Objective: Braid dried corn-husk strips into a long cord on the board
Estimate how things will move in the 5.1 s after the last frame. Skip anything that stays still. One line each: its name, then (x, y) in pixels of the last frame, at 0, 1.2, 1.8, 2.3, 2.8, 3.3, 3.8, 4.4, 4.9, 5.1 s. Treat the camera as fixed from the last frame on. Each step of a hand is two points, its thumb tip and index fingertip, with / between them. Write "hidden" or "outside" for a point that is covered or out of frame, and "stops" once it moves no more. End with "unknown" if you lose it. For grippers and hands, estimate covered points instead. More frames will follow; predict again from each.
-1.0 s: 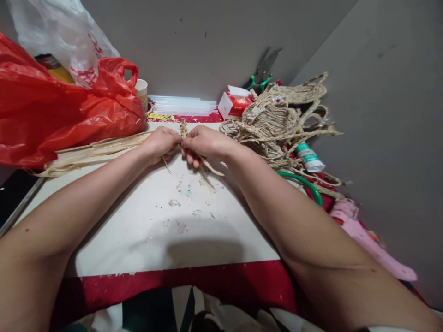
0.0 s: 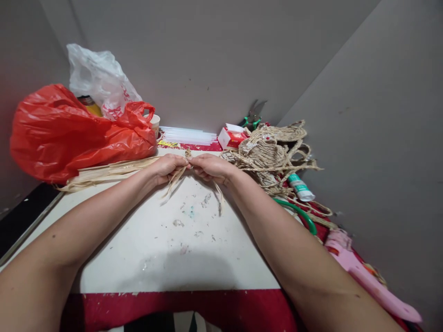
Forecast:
narrow corn-husk strip: hidden hidden hidden (142, 167) (173, 202) (197, 205) (192, 197) (189, 193) (192, 193) (193, 192)
left hand: (190, 165)/(188, 168) (187, 173)/(184, 172) (194, 216)/(191, 222) (129, 172)/(128, 177) (184, 172)/(177, 176) (187, 175)/(187, 181) (187, 166)/(181, 169) (184, 169)/(180, 170) stops
right hand: (186, 159)/(190, 170) (184, 167)/(196, 166) stops

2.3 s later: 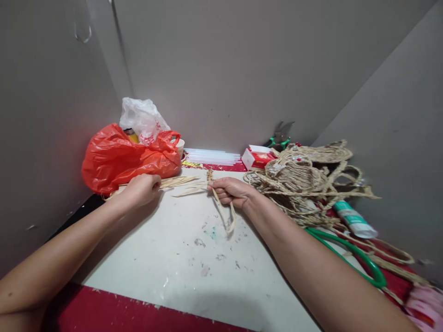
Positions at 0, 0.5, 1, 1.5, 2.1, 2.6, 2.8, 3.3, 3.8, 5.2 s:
narrow corn-husk strip: (170, 184) (196, 218) (221, 225) (215, 217) (212, 212) (215, 212) (216, 211) (218, 210) (225, 218) (226, 212)
left hand: (159, 188)/(158, 192) (207, 191)/(201, 194) (210, 194)/(210, 200) (210, 185)/(205, 187) (208, 187)/(204, 189) (209, 187)/(204, 189) (210, 188)/(206, 189) (202, 157)/(195, 160) (162, 177)/(160, 169) (214, 185)/(209, 190)
right hand: (209, 186)/(211, 189) (209, 183)/(210, 186) (206, 184)/(217, 186) (207, 183)/(219, 185) (205, 186)/(218, 188) (207, 186)/(220, 186) (208, 186)/(219, 186) (208, 187)/(218, 188) (208, 186)/(222, 186) (213, 186)/(220, 190)

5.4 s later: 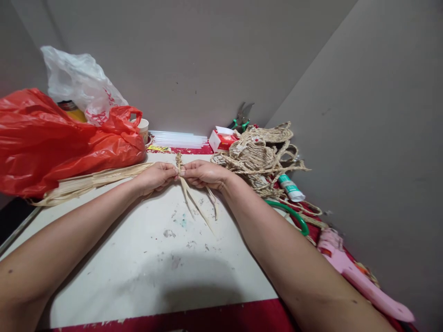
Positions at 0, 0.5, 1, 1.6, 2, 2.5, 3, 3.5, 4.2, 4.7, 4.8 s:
left hand: (180, 173)/(175, 178) (180, 174)/(176, 177) (178, 176)/(178, 179) (180, 176)/(169, 177) (179, 177)/(171, 177) (179, 174)/(169, 174) (179, 177)/(175, 180) (173, 178)/(168, 185) (170, 166)/(171, 168) (179, 177)/(183, 182) (179, 177)/(182, 183)
right hand: (178, 176)/(187, 177) (177, 176)/(186, 177) (186, 178)/(188, 184) (181, 187)/(184, 193) (177, 173)/(188, 181) (173, 169)/(177, 181) (173, 173)/(187, 179) (173, 175)/(179, 176) (181, 174)/(184, 177) (180, 177)/(184, 180) (178, 178)/(184, 182)

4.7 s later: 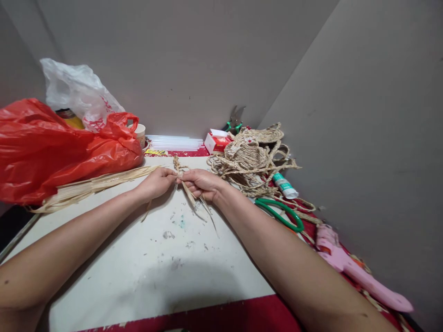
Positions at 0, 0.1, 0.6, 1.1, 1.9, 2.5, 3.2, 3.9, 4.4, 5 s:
left hand: (177, 179)/(181, 184) (176, 180)/(180, 186) (181, 179)/(174, 184) (178, 180)/(174, 185) (180, 180)/(175, 182) (179, 182)/(178, 187) (173, 197)/(176, 195) (179, 181)/(175, 188) stops
right hand: (177, 180)/(181, 182) (176, 180)/(181, 184) (180, 180)/(181, 188) (180, 185)/(180, 193) (184, 164)/(189, 174) (175, 180)/(187, 184) (175, 184)/(185, 186) (175, 181)/(180, 186) (175, 185)/(178, 192) (187, 179)/(191, 187)

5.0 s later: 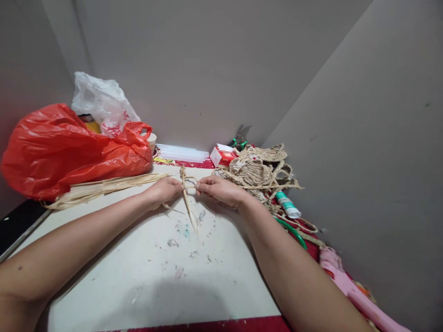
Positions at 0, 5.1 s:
right hand: (195, 188)/(199, 196) (151, 190)/(150, 195)

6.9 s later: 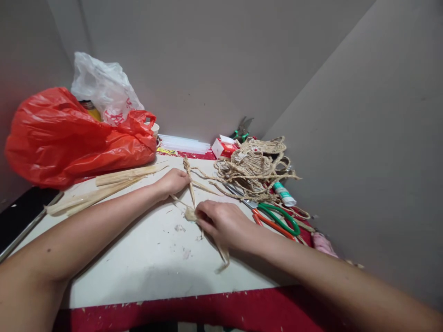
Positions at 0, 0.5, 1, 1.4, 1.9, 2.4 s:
braided corn-husk cord: (188, 171) (178, 183) (187, 176) (188, 167) stops
wide corn-husk strip: (213, 238) (185, 181) (201, 173) (202, 206) (197, 213) (197, 211)
right hand: (200, 224)/(202, 222) (182, 164)/(180, 164) (189, 164)/(193, 167) (190, 192)/(198, 188) (188, 188)/(194, 195) (186, 188)/(192, 192)

